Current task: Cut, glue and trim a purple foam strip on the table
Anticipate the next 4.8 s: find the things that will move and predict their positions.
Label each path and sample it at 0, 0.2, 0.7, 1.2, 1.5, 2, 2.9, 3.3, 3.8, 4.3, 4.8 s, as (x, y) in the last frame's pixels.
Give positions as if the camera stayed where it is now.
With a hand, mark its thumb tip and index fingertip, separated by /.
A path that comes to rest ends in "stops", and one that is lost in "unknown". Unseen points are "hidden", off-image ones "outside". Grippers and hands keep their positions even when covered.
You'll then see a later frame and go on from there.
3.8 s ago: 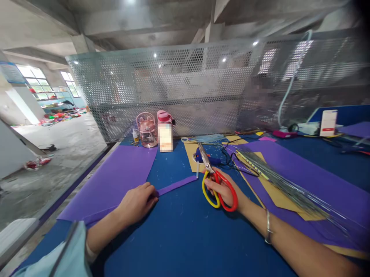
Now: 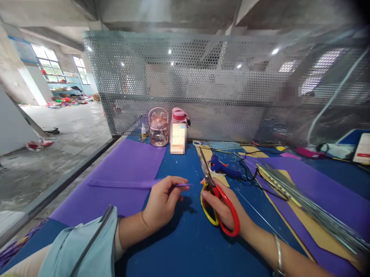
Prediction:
red and yellow scissors: (212, 189) (212, 188) (216, 188) (216, 194) (215, 193) (207, 204) stops
purple foam strip: (145, 184) (161, 153) (163, 173) (166, 171) (165, 171) (165, 172) (167, 169) (167, 168) (166, 168) (164, 168) (167, 168)
left hand: (183, 185)/(185, 185) (182, 189)/(185, 189) (186, 187)/(184, 193) (189, 190)/(187, 198) (188, 189)/(187, 197) (188, 192)/(187, 197) (191, 197)/(192, 200) (190, 197)/(192, 204) (188, 197)/(191, 203) (187, 196)/(189, 203) (189, 198)/(189, 205)
right hand: (203, 190)/(203, 185) (202, 195)/(203, 184) (210, 204)/(201, 183) (211, 204)/(213, 197) (213, 203)/(211, 202) (203, 217)/(208, 207) (207, 213)/(211, 209) (213, 215)/(213, 212) (213, 213)/(215, 212) stops

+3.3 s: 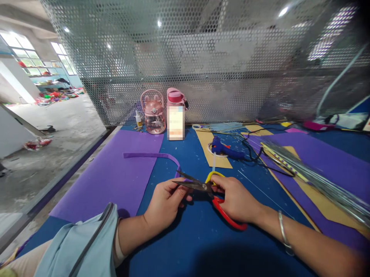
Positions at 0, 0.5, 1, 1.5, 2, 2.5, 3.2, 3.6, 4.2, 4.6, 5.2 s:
red and yellow scissors: (210, 191) (210, 190) (209, 191) (210, 190) (233, 170) (226, 176) (217, 184) (216, 191) (223, 193) (220, 195) (223, 201)
purple foam strip: (164, 155) (163, 156) (161, 155) (164, 156) (163, 157) (161, 156) (160, 155) (162, 157) (161, 159) (159, 157) (161, 163)
left hand: (190, 183)/(193, 190) (189, 184)/(193, 189) (188, 183)/(190, 189) (190, 184)/(190, 191) (186, 178)/(186, 182) (190, 181)/(190, 184) (185, 175)/(184, 180) (189, 180)/(186, 191) (191, 182)/(191, 190) (188, 179)/(187, 186) (195, 187)/(196, 194)
right hand: (216, 198)/(216, 195) (216, 196)/(218, 195) (217, 195)/(217, 195) (217, 195)/(216, 195) (236, 176)/(234, 175) unknown

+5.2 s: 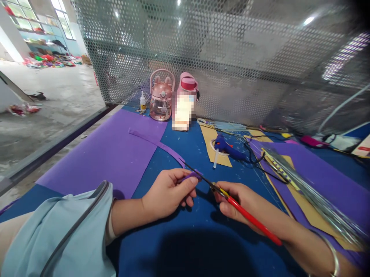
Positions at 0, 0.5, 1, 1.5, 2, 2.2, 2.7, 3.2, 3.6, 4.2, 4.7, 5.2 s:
red and yellow scissors: (224, 195) (219, 194) (220, 196) (216, 193) (215, 190) (214, 190) (213, 191) (215, 193) (214, 193) (214, 192) (216, 192) (219, 186)
purple foam strip: (166, 148) (166, 147) (166, 148) (166, 146) (167, 145) (167, 144) (167, 143) (170, 143) (171, 143) (171, 144) (172, 159) (174, 179)
left hand: (200, 177)/(199, 185) (198, 180)/(194, 188) (197, 180)/(195, 188) (197, 180)/(195, 187) (197, 184)/(200, 185) (196, 181)/(199, 183) (195, 181)/(201, 184) (195, 184)/(201, 186) (197, 185)/(201, 187) (197, 182)/(199, 188) (197, 185)/(199, 194) (199, 206)/(199, 195)
right hand: (213, 208)/(223, 205) (213, 201)/(223, 200) (223, 205)/(225, 202) (210, 197)/(215, 196) (222, 201)/(205, 183) (220, 201)/(205, 182) (219, 201)/(205, 183) (220, 201)/(211, 194) (220, 202)/(216, 197) (223, 203)/(218, 198) (223, 198)/(218, 196) (225, 195)/(223, 193)

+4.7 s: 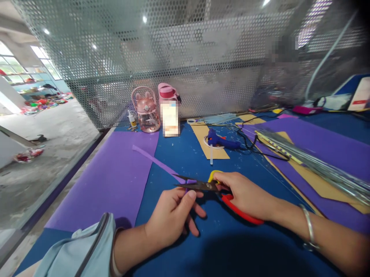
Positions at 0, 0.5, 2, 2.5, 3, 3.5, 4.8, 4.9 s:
red and yellow scissors: (217, 189) (219, 183) hidden (222, 188) (216, 190) (216, 192) (225, 171) (222, 178)
purple foam strip: (166, 168) (173, 188) (192, 202) (190, 190) (187, 173) (187, 176) (186, 183) (185, 185)
left hand: (194, 188)/(201, 197) (201, 209)/(201, 197) (181, 212)/(192, 202) (201, 182)/(197, 190) (192, 184)/(192, 204) (193, 187)/(198, 198) (179, 174)/(184, 184) (179, 175)/(181, 179)

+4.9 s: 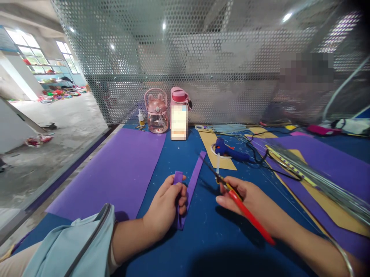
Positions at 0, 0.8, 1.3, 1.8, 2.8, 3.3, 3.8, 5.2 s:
red and yellow scissors: (228, 189) (220, 199) (220, 202) (217, 204) (217, 204) (218, 204) stops
purple foam strip: (190, 190) (193, 182) (193, 182) stops
left hand: (185, 179)/(186, 183) (193, 180)/(188, 191) (193, 181)/(190, 190) (193, 188)/(191, 196) (194, 190)/(194, 199) (193, 190)/(191, 204) (193, 190)/(190, 204) (190, 186)/(191, 196)
right hand: (215, 196)/(223, 198) (213, 211)/(229, 213) (214, 213)/(226, 213) (212, 215)/(225, 213) (224, 215)/(228, 212) (226, 214)/(230, 211) (224, 212)/(228, 212) (211, 227)/(219, 208)

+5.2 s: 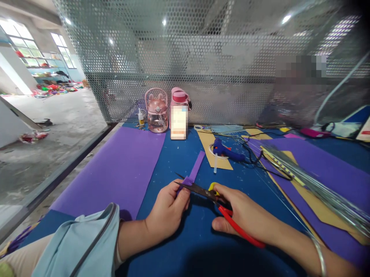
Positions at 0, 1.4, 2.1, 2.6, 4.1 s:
red and yellow scissors: (216, 199) (216, 203) (216, 202) (215, 200) (224, 190)
left hand: (190, 185)/(190, 194) (195, 192)/(196, 202) (195, 191)/(194, 201) (194, 188)/(195, 197) (194, 185)/(196, 194)
right hand: (209, 222)/(216, 205) (220, 215)/(222, 209) (223, 215)/(223, 210) (210, 216)/(219, 207) (226, 210)/(219, 200)

